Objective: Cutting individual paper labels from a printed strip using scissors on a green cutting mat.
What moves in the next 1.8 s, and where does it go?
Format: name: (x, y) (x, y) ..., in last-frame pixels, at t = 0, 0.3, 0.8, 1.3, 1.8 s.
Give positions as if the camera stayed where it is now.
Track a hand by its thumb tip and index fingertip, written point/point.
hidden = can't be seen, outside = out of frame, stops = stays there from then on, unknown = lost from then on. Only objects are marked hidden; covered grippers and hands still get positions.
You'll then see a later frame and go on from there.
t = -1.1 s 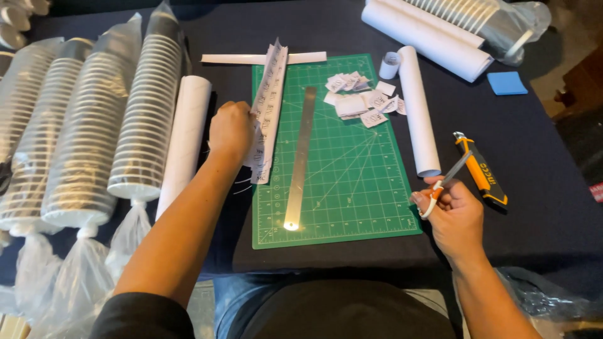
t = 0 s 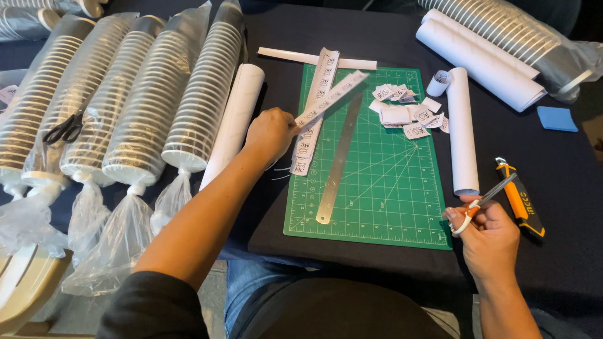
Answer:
orange and white scissors: (477, 204) (476, 204) (486, 204) (476, 205) (420, 221)
printed paper label strip: (322, 105) (329, 123) (335, 113) (371, 208) (313, 205)
printed paper label strip: hidden (323, 114) (318, 119) (312, 125) (312, 125)
left hand: (299, 129)/(293, 131) (301, 140)/(295, 136) (295, 140)/(297, 120) (314, 226)/(325, 198) (387, 200)/(374, 204)
right hand: (450, 212)/(462, 198) (450, 212)/(461, 198) (458, 206)/(468, 197) (442, 205)/(458, 195) (399, 230)/(406, 215)

